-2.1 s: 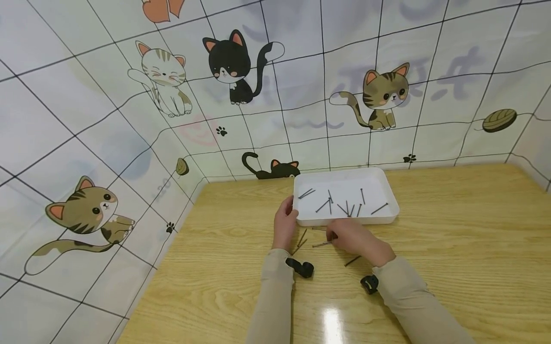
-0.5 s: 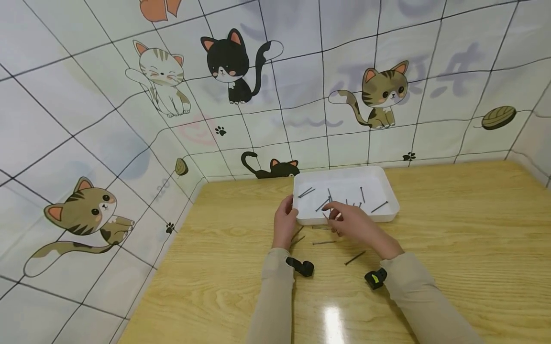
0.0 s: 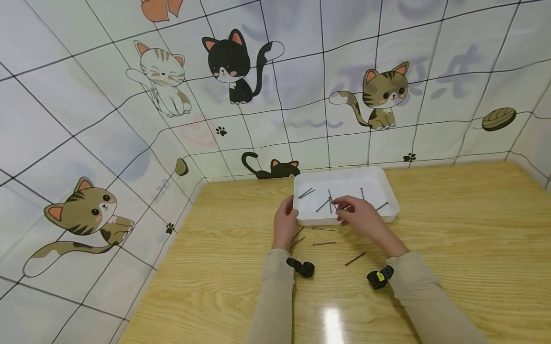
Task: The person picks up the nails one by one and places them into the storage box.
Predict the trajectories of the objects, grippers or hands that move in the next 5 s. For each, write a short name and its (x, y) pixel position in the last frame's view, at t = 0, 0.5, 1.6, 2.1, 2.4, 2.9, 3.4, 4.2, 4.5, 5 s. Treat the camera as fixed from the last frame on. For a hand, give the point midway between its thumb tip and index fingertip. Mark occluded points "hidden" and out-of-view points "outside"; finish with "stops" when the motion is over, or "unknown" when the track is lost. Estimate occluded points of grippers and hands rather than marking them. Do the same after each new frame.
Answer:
dark metal nail: (334, 204) (341, 196) (341, 192) (341, 195) (341, 196) stops
right hand: (338, 207) (343, 195) (343, 191) (344, 195) (344, 195) (345, 196) (345, 196) (341, 189) (341, 192) (346, 197)

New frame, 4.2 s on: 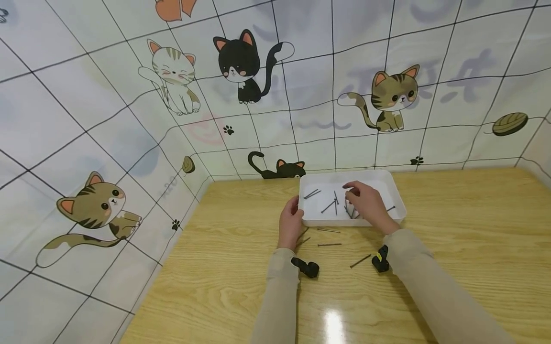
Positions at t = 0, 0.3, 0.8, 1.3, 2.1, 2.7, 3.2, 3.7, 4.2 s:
right hand: (348, 190) (348, 193) (352, 198) (356, 214) (359, 227) (359, 241) (356, 244) (343, 243) (334, 247)

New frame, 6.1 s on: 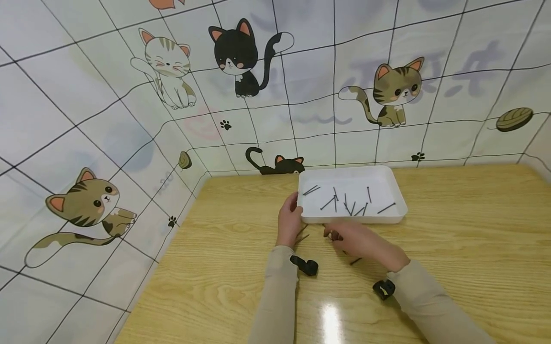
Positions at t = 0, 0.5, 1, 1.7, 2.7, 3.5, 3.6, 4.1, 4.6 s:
dark metal nail: (331, 239) (336, 204) (346, 185) (346, 189) (347, 199) (350, 204) stops
right hand: (331, 239) (339, 203) (347, 180) (348, 184) (349, 195) (349, 187) (349, 185) (347, 185) (344, 196)

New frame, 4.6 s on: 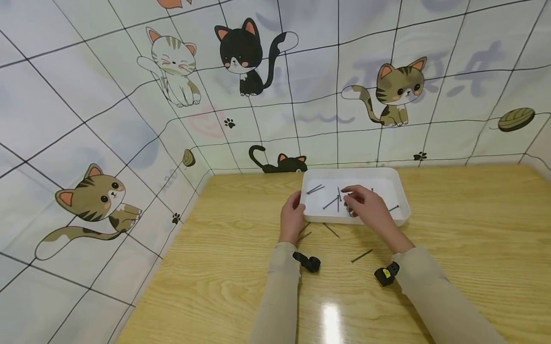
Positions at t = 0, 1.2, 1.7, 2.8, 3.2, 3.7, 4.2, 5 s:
dark metal nail: (362, 255) (362, 255) (360, 258) (381, 271) (385, 275) (376, 273) (371, 263) (372, 214)
right hand: (347, 194) (351, 234) (356, 250) (366, 257) (377, 264) (382, 271) (378, 265) (373, 216)

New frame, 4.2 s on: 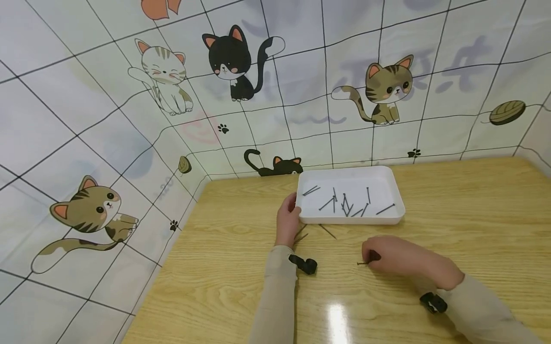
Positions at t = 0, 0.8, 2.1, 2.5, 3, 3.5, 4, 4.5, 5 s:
dark metal nail: (366, 263) (365, 214) (362, 190) (363, 192) (358, 195) stops
right hand: (372, 264) (367, 216) (366, 193) (366, 194) (367, 190) (362, 189) (358, 189) (343, 189) (314, 213)

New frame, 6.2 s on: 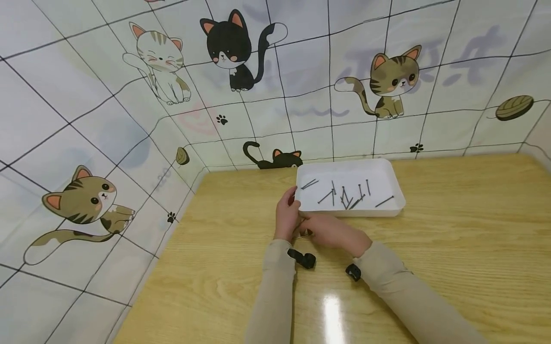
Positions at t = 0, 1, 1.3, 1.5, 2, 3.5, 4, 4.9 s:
dark metal nail: (300, 233) (301, 247) (300, 249) (302, 239) (311, 212) (372, 182) (370, 185) hidden
right hand: (309, 237) (311, 248) (312, 247) (312, 242) (314, 212) (374, 181) (371, 187) (370, 184)

